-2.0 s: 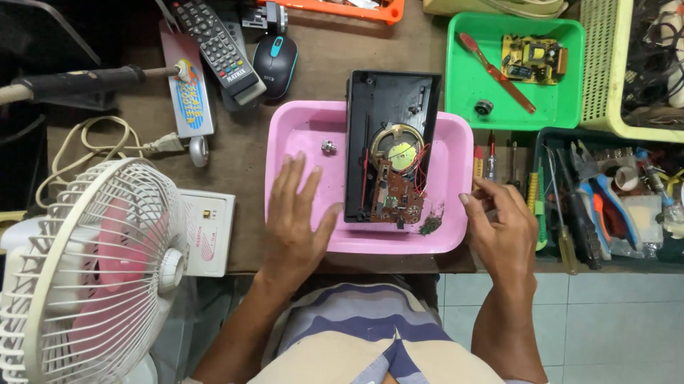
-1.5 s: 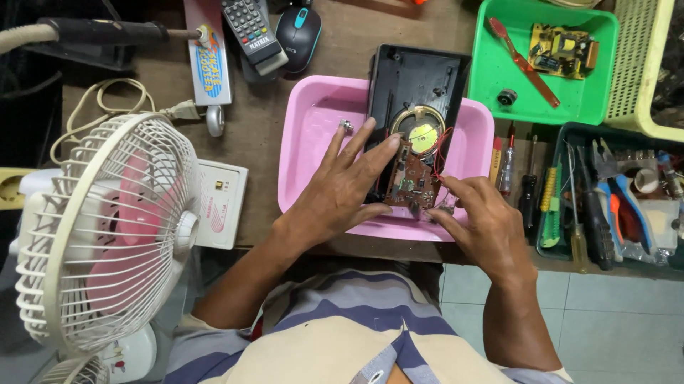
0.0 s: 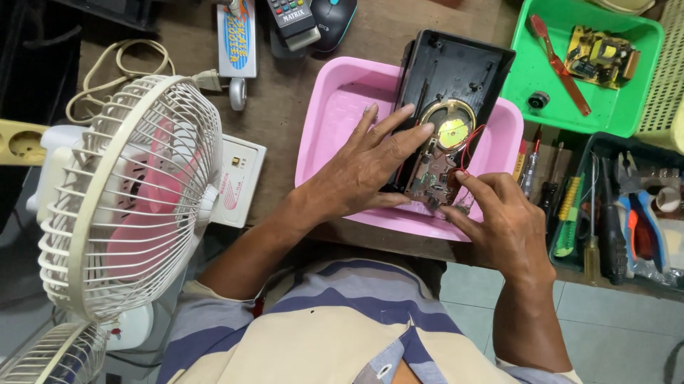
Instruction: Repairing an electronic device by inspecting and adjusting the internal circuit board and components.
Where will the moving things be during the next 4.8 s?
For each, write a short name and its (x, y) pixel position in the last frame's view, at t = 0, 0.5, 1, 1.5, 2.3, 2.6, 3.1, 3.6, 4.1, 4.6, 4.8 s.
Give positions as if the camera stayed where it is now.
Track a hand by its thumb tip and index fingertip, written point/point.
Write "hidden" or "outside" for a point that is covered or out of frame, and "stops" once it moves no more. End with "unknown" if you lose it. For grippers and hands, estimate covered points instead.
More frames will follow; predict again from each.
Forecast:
small metal potentiometer: (370, 113) (370, 113) (370, 113) (370, 113) (370, 113) (370, 113) (370, 113) (384, 138) (405, 175) (433, 201) (437, 206)
left hand: (406, 200)/(433, 128) (405, 203)/(431, 132) (404, 200)/(430, 132) (405, 205)/(419, 131) (333, 148)/(315, 108) (312, 143)/(301, 106) (331, 137)/(331, 112) (345, 121)/(358, 128) (402, 189)/(406, 159) (419, 200)/(433, 189) (422, 203)/(439, 190)
right hand: (444, 208)/(460, 174) (443, 207)/(467, 174) (442, 205)/(463, 170) (460, 209)/(483, 173) (603, 195)/(617, 189) (604, 194)/(601, 204) (547, 186)/(552, 182) (526, 197)/(529, 194) (445, 214)/(463, 204) (426, 215)/(444, 194) (439, 219)/(445, 197)

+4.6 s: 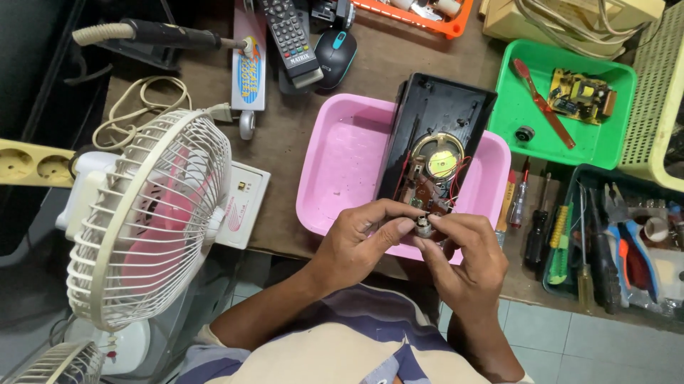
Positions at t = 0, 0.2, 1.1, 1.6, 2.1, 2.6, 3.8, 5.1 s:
small metal potentiometer: (423, 226) (427, 231) (435, 230) (437, 226) (425, 227) (413, 254) (455, 238) (451, 245)
brown circuit board: (426, 194) (426, 194) (426, 194) (426, 194) (426, 194) (426, 194) (431, 202) (427, 212)
left hand: (409, 224)/(422, 215) (411, 228)/(427, 215) (427, 234)/(438, 218) (423, 225)/(437, 217) (413, 222)/(424, 221) (403, 250)/(411, 246) (421, 219)/(416, 180) (438, 249)/(413, 185)
right hand: (417, 240)/(433, 220) (429, 244)/(434, 223) (437, 241)/(440, 221) (430, 237)/(442, 213) (420, 236)/(426, 218) (404, 259)/(408, 238) (454, 243)/(453, 226) (452, 251)/(452, 236)

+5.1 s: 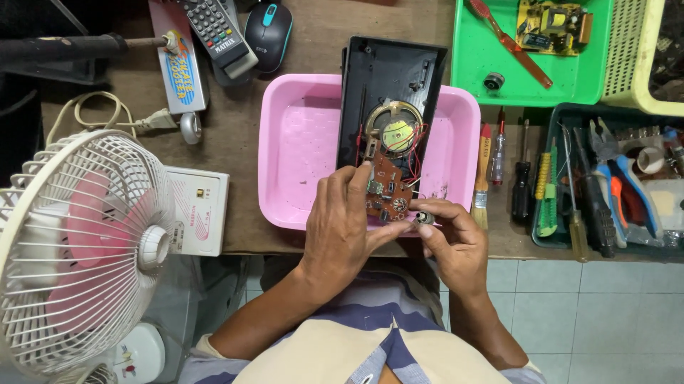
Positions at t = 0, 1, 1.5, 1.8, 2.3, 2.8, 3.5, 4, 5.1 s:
small metal potentiometer: (423, 218) (458, 199) (439, 215) (435, 211) (434, 208) (436, 205) (442, 201) stops
brown circuit board: (387, 190) (420, 190) (435, 184) (436, 183) (436, 186) (437, 182) stops
left hand: (408, 225)/(367, 163) (403, 208)/(414, 176) (427, 195)/(425, 165) (428, 192)/(436, 160) (421, 192)/(432, 167) (421, 190)/(433, 163) (428, 189)/(438, 161) stops
right hand: (425, 224)/(424, 208) (461, 208)/(458, 191) (431, 222)/(449, 215) (422, 216)/(448, 211) (419, 210)/(446, 210) (419, 205)/(444, 209) (433, 206)/(444, 204) (427, 203)/(448, 202) (437, 207)/(459, 202)

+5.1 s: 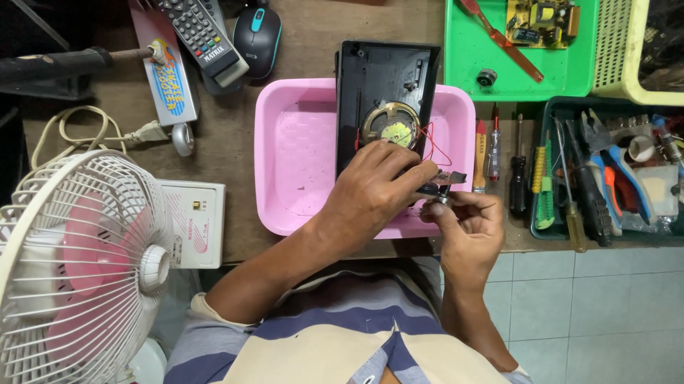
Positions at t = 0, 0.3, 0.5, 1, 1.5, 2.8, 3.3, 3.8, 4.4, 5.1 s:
right hand: (439, 206)/(460, 200) (453, 206)/(464, 182) (443, 205)/(473, 179) (448, 206)/(468, 178) (450, 205)/(461, 178) (455, 202)/(435, 203) (446, 204)/(444, 207) (450, 208)/(444, 207) (445, 206)/(449, 202) (444, 206)/(450, 204)

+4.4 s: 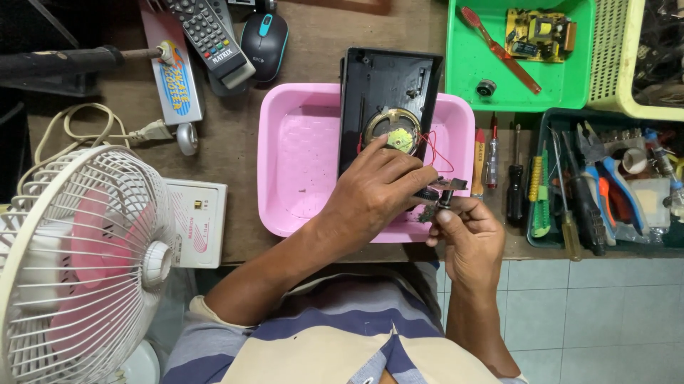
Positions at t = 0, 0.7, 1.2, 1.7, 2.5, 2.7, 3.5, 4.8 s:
right hand: (444, 211)/(447, 208) (442, 211)/(448, 210) (449, 209)/(442, 205) (453, 212)/(444, 201) (445, 213)/(446, 205) (441, 216)/(453, 200) (443, 212)/(461, 205) (440, 215)/(440, 214)

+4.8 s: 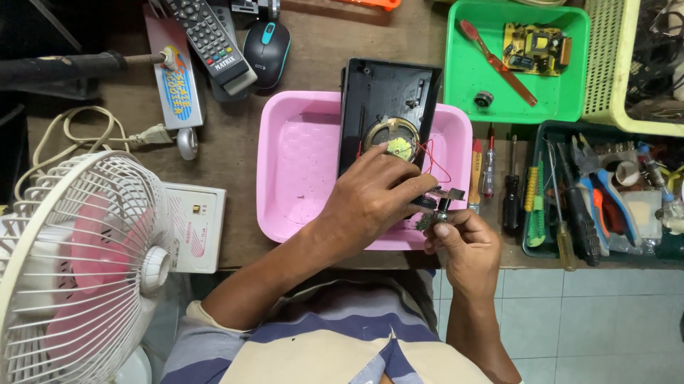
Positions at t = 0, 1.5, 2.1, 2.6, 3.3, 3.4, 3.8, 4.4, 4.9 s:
brown circuit board: (439, 194) (397, 209) (398, 209) (399, 210) (401, 209) (400, 209) (400, 209) (399, 211) (393, 209)
left hand: (430, 205)/(440, 173) (369, 224)/(374, 188) (372, 222)/(367, 188) (378, 219)/(371, 185) (380, 221)/(377, 191) (379, 220)/(376, 190) (379, 219)/(376, 188) (376, 216)/(376, 189) (368, 223)/(368, 193)
right hand: (439, 224)/(439, 223) (415, 232)/(415, 220) (417, 228)/(416, 222) (419, 226)/(417, 221) (417, 225)/(413, 213) (416, 225)/(412, 212) (416, 223)/(414, 218) (417, 224)/(414, 214) (410, 219)/(414, 210)

